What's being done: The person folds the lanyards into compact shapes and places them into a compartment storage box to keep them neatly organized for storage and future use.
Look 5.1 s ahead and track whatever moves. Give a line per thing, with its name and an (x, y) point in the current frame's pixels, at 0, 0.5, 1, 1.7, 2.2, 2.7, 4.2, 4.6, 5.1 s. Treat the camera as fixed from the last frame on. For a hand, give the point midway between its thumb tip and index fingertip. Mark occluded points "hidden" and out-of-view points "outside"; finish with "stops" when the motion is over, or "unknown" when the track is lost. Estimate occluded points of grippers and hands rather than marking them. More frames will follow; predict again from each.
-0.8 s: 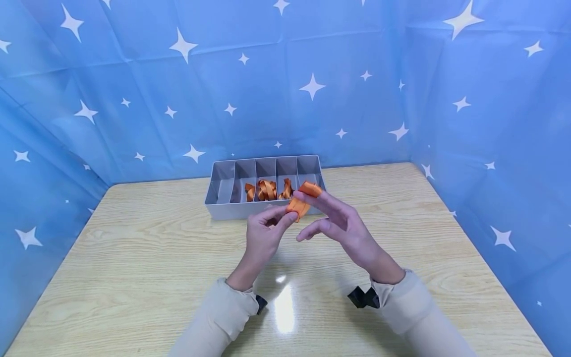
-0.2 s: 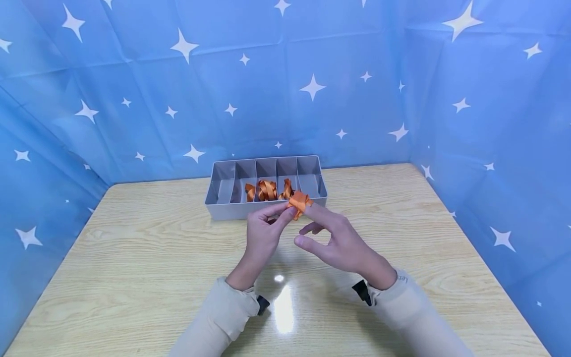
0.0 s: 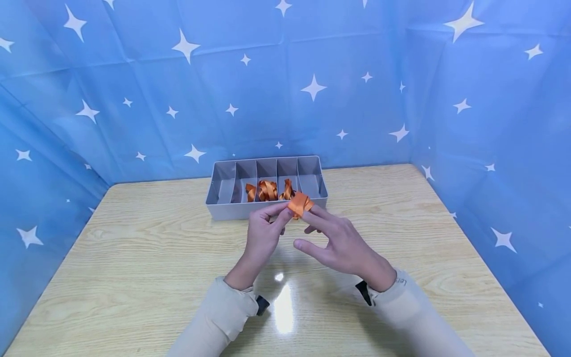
orange lanyard: (300, 204) (301, 207) (301, 210) (300, 207) (295, 200) (302, 203) (308, 204) (315, 190) (318, 179)
left hand: (301, 206) (300, 208) (299, 209) (305, 210) (300, 206) (304, 207) (305, 206) (289, 197) (268, 196)
right hand: (301, 227) (302, 233) (306, 237) (302, 235) (307, 230) (311, 201) (310, 200) (318, 185) (320, 175)

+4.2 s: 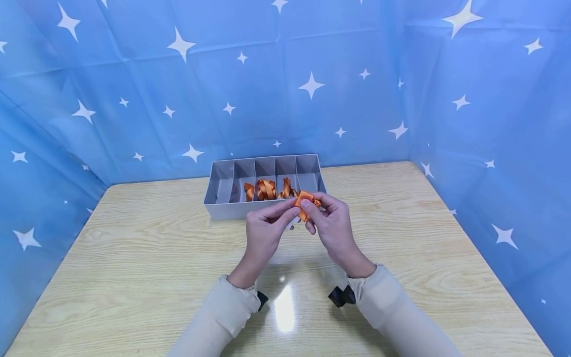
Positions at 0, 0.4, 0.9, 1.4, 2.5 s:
orange lanyard: (306, 203) (313, 188) (316, 178) (317, 177) (303, 187)
left hand: (303, 205) (287, 196) (266, 196) stops
right hand: (309, 199) (316, 184) (319, 174) (319, 174) (314, 183)

